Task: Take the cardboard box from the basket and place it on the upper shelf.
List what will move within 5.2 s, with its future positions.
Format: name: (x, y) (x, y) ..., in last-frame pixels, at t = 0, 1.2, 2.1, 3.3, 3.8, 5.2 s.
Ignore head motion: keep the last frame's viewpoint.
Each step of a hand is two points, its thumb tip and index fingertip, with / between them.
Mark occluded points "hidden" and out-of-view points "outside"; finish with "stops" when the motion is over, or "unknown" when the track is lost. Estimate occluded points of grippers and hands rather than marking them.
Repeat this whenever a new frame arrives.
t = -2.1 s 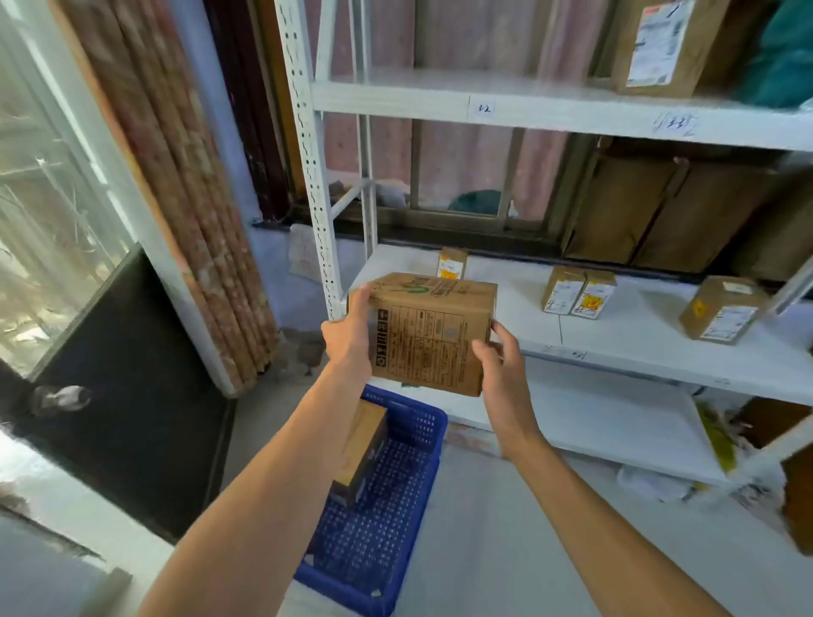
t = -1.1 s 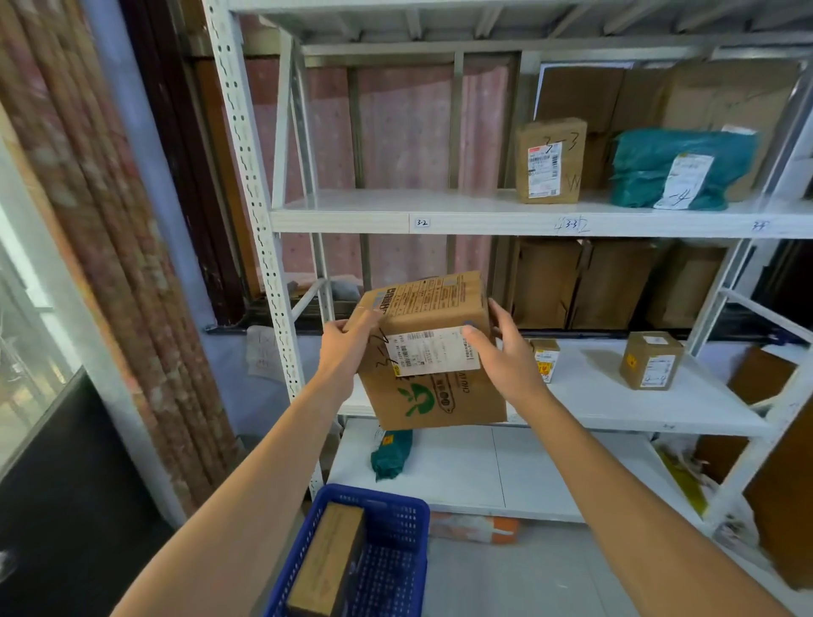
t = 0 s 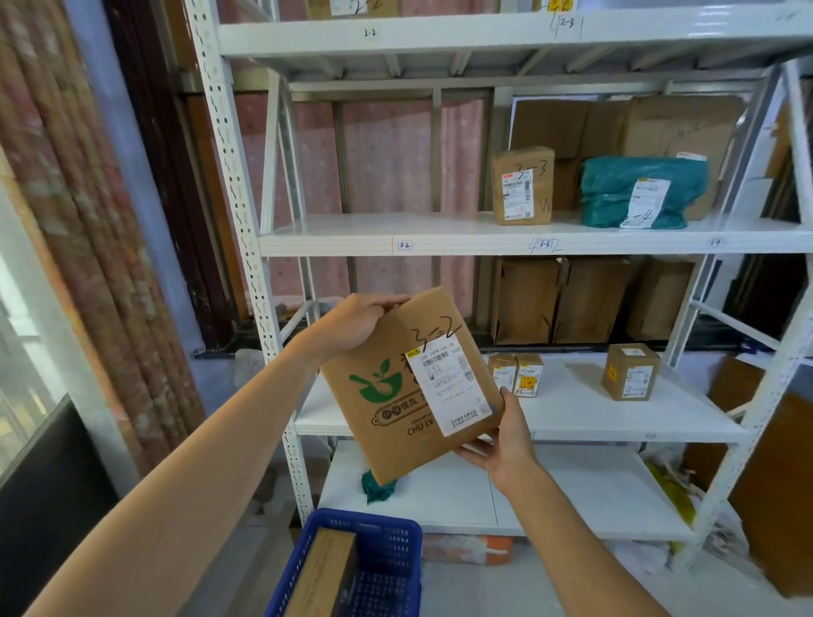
cardboard box with green logo: (409, 384) (454, 328) (444, 238) (386, 181) (395, 180) (387, 178)
left hand: (380, 302)/(409, 298) (409, 315)/(405, 314) (417, 265)/(385, 261) (370, 214)/(350, 195) (378, 219)/(358, 213) (310, 287)/(298, 280)
right hand: (497, 390)/(474, 400) (520, 348)/(501, 350) (501, 251)/(489, 241) (405, 211)/(424, 199) (406, 219)/(421, 211) (359, 282)/(366, 261)

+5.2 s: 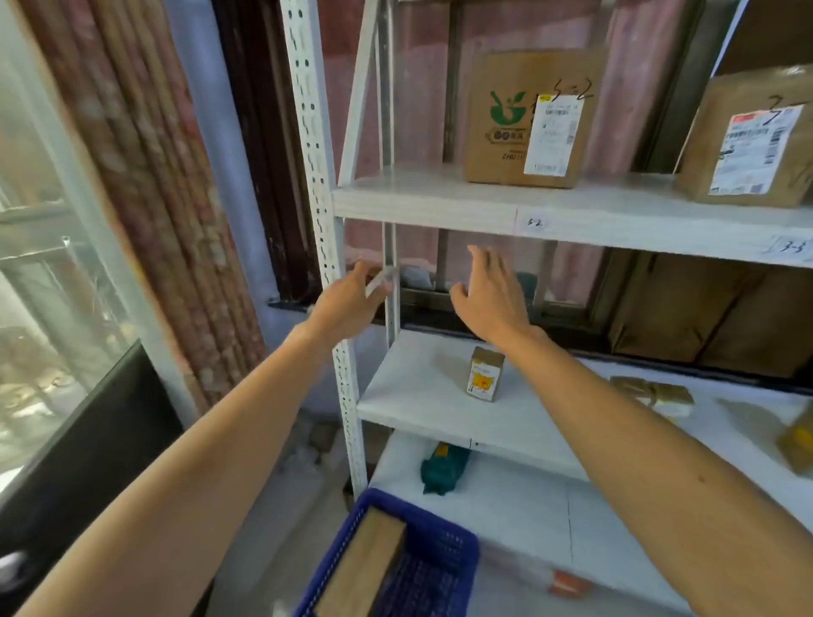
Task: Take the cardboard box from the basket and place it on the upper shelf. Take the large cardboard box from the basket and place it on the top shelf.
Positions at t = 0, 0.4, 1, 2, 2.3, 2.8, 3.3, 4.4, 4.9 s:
large cardboard box marked 2-4: (362, 566) (362, 566) (362, 566) (359, 586) (361, 612) outside outside (570, 466) (689, 374)
left hand: (388, 282)/(374, 267) (324, 475)/(310, 466) outside outside outside outside outside (498, 430)/(486, 388) (615, 310)/(585, 293)
right hand: (457, 282)/(473, 252) (437, 506)/(445, 474) (407, 611)/(414, 596) (385, 548)/(394, 529) (392, 579)/(399, 578) (399, 592)/(401, 586) (401, 580)/(405, 560) (728, 469)/(740, 418) outside

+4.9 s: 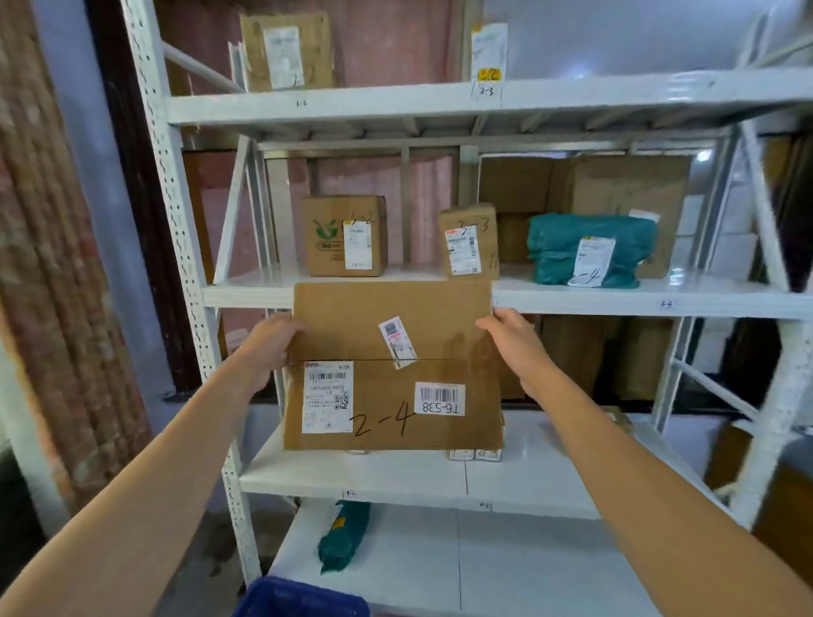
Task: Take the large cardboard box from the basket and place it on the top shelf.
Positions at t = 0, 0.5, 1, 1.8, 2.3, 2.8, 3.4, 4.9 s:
large cardboard box marked 2-4: (393, 366) (441, 310) (437, 363) (545, 330) (734, 251) (755, 217) (744, 201) outside
left hand: (313, 328)/(311, 323) (362, 284)/(355, 300) (343, 322)/(348, 336) (454, 316)/(456, 301) (626, 241)/(609, 214) (690, 217)/(633, 193) (659, 209)/(634, 179) (781, 0)/outside
right hand: (478, 319)/(478, 314) (516, 263)/(547, 249) (525, 290)/(533, 297) (646, 329)/(670, 333) outside outside outside outside

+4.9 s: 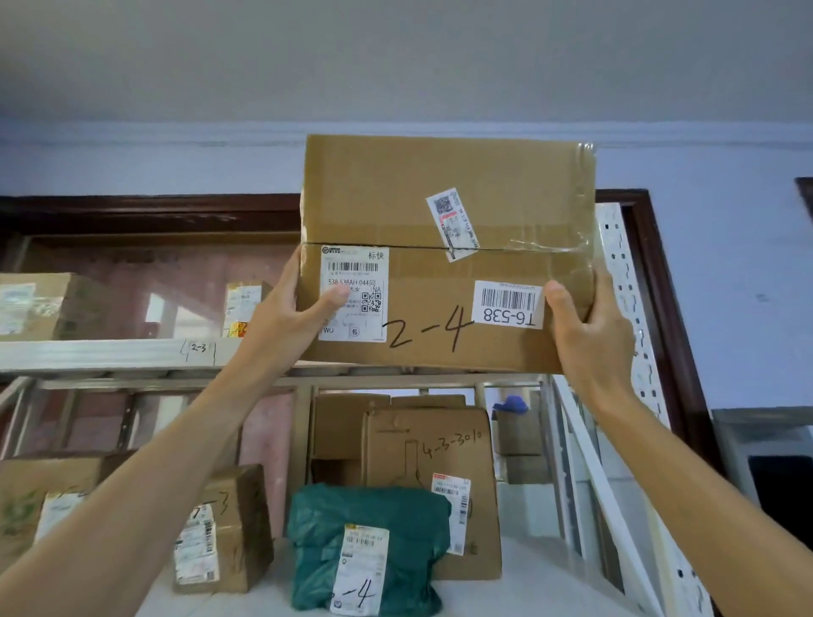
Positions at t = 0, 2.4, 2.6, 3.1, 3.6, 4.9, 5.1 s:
large cardboard box marked 2-4: (447, 254) (433, 279) stops
left hand: (352, 286)/(334, 243) (381, 331)/(357, 328) (368, 310)/(356, 323) (354, 364)/(345, 339) (298, 568)/(298, 519) (278, 616)/(271, 571) (300, 601)/(300, 553)
right hand: (553, 280)/(580, 249) (474, 323)/(495, 320) (488, 294)/(517, 299) (479, 346)/(495, 341) (453, 476)/(485, 449) (400, 613)/(425, 572) (407, 588)/(433, 543)

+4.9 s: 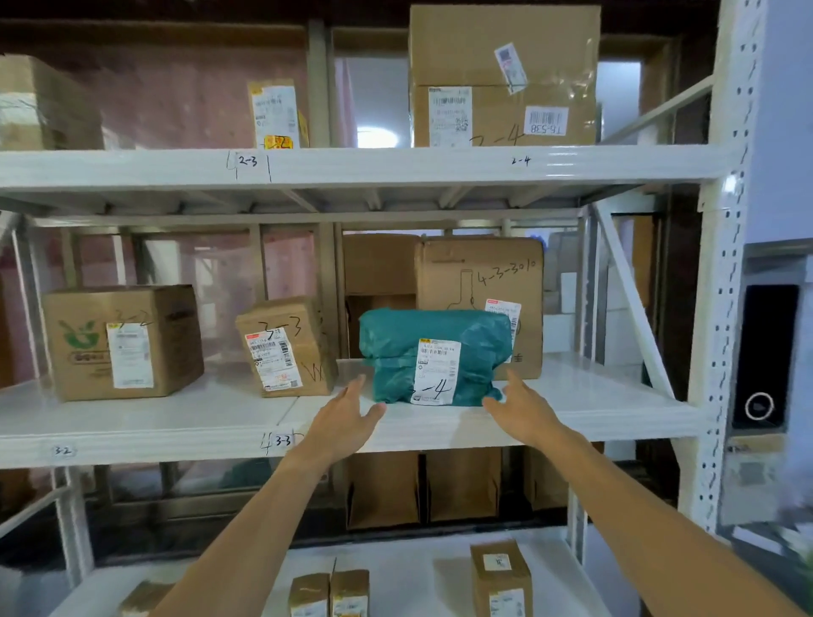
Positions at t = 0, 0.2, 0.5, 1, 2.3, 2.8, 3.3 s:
large teal plastic parcel: (434, 356) (434, 359) (431, 360) (454, 361) (475, 358) stops
left hand: (383, 404)/(363, 375) (392, 395)/(381, 363) (397, 397)/(396, 360) (415, 389)/(414, 369) (448, 388)/(441, 389) (445, 380)/(437, 388) (439, 377)/(429, 384)
right hand: (484, 399)/(498, 371) (482, 383)/(499, 351) (474, 375)/(480, 353) (514, 356)/(517, 359) (520, 379)/(536, 358) (514, 375)/(532, 356) (508, 379)/(530, 361)

